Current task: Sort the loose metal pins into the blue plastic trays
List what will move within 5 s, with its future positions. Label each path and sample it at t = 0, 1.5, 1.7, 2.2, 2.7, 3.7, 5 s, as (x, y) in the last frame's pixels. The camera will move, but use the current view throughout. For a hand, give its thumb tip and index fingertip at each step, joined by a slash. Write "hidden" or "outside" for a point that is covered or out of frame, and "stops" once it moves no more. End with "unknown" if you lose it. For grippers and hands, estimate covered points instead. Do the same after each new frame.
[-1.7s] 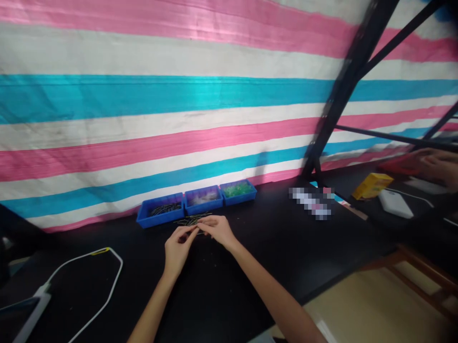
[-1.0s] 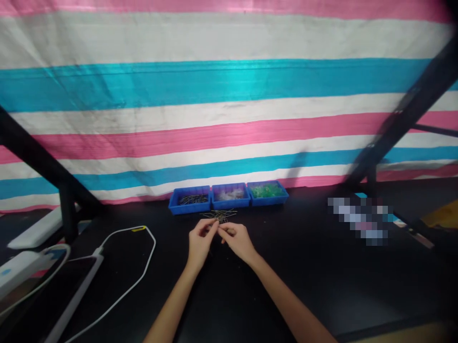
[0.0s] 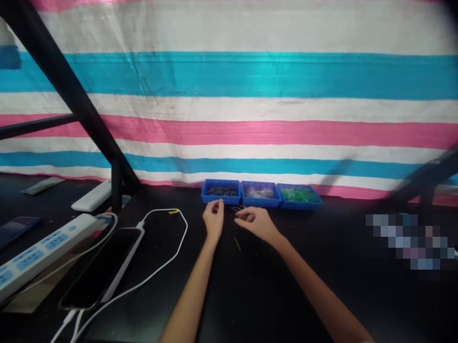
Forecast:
left hand: (222, 201)/(223, 202) (254, 218)/(253, 219) (252, 218)/(251, 217) (250, 217)/(249, 216) (219, 202)/(221, 201) (256, 225)/(256, 223) (254, 220)/(250, 216)
right hand: (238, 220)/(237, 214) (258, 215)/(254, 212) (257, 215)/(253, 213) (257, 216)/(253, 217) (242, 201)/(239, 194) (260, 219)/(254, 215) (254, 226)/(249, 225)

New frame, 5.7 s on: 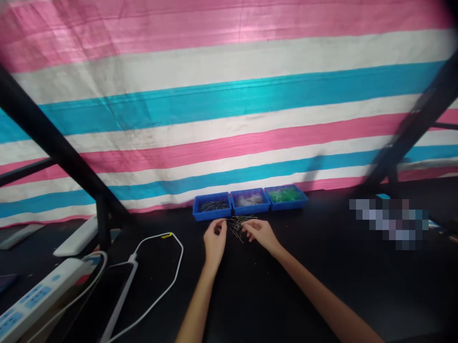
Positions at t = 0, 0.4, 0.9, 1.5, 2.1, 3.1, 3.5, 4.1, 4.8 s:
left hand: (227, 222)/(227, 219) (227, 226)/(227, 224) (247, 237)/(251, 232) (250, 233)/(249, 228) (252, 233)/(251, 231) (247, 229)/(247, 228) (246, 227)/(246, 224) (226, 223)/(227, 217) (247, 230)/(246, 228)
right hand: (244, 223)/(242, 224) (242, 216)/(239, 206) (253, 231)/(252, 223) (257, 230)/(256, 228) (252, 229)/(250, 227) (248, 234)/(246, 235) (252, 222)/(248, 224) (242, 231)/(240, 225) (249, 231)/(248, 226)

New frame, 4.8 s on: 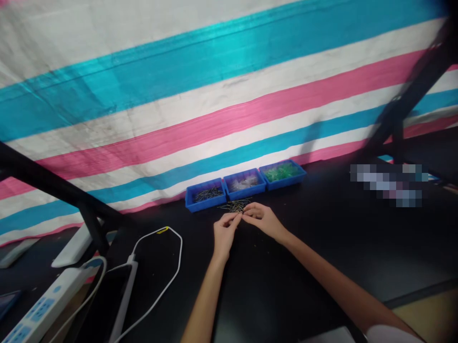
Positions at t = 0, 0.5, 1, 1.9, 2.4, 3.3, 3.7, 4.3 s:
thin metal pin: (242, 214) (242, 212) (228, 205) hidden hidden hidden hidden hidden
thin metal pin: hidden hidden hidden hidden (249, 213) (244, 218) (243, 214) (238, 212)
left hand: (242, 216)/(241, 214) (242, 216)/(242, 215) (212, 211)/(213, 206) (240, 216)/(241, 213) (249, 221)/(250, 217) (247, 222)/(246, 219) (243, 220)/(243, 218) (235, 215)/(235, 214)
right hand: (244, 217)/(243, 212) (245, 211)/(243, 211) (229, 205)/(228, 207) (258, 213)/(254, 207) (251, 212)/(248, 211) (246, 219)/(246, 217) (247, 213)/(247, 212) (241, 213)/(241, 213)

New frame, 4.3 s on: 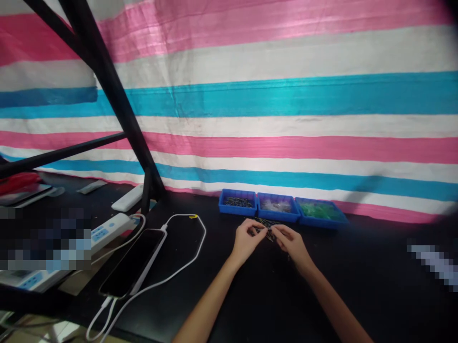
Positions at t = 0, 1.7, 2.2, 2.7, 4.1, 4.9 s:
left hand: (267, 230)/(265, 230) (245, 222)/(243, 214) (247, 221)/(245, 216) (246, 219)/(243, 212) (264, 232)/(267, 231) (178, 216)/(157, 216)

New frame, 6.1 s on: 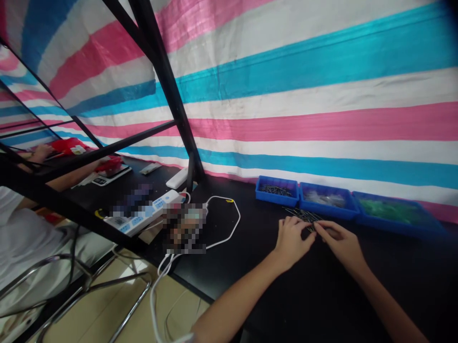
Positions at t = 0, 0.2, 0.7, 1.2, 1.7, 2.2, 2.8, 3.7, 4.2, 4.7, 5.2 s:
left hand: (316, 234)/(315, 226) (316, 231)/(315, 228) (316, 227)/(316, 224) (313, 221)/(313, 219) (281, 209)/(279, 200) (226, 206)/(205, 198) (224, 205)/(203, 201) (322, 231)/(323, 221) (321, 243)/(322, 235) (316, 233)/(316, 230) (316, 232)/(317, 231)
right hand: (315, 227)/(316, 224) (313, 230)/(314, 226) (318, 226)/(317, 227) (316, 217)/(312, 218) (303, 197)/(299, 190) (352, 233)/(347, 229) (359, 232)/(353, 229) (318, 236)/(324, 221) (320, 234)/(321, 231) (331, 227)/(330, 226) (323, 231)/(317, 227)

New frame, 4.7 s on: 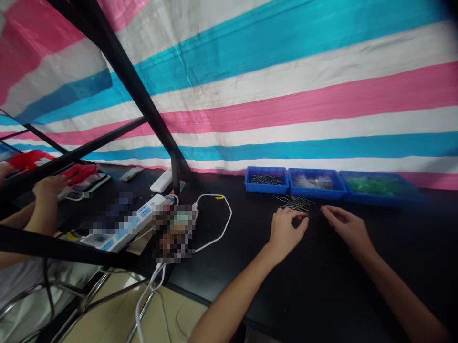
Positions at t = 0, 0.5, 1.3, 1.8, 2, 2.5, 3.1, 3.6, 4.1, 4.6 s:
thin metal pin: hidden hidden hidden hidden hidden hidden (301, 214) (302, 213) (309, 211) (309, 209)
left hand: (308, 220)/(308, 216) (308, 219)/(309, 217) (312, 216)/(309, 214) (309, 215)/(308, 214) (299, 209)/(291, 201) (270, 196)/(267, 191) (291, 215)/(292, 214) (293, 213)/(292, 212) (309, 214)/(308, 211) (310, 212)/(306, 208)
right hand: (322, 211)/(321, 209) (314, 217)/(308, 213) (314, 218)/(309, 216) (316, 211)/(311, 212) (313, 206)/(308, 207) (294, 187)/(289, 179) (312, 218)/(310, 216) (313, 216)/(310, 216) (313, 213)/(306, 212) (314, 212)/(306, 211)

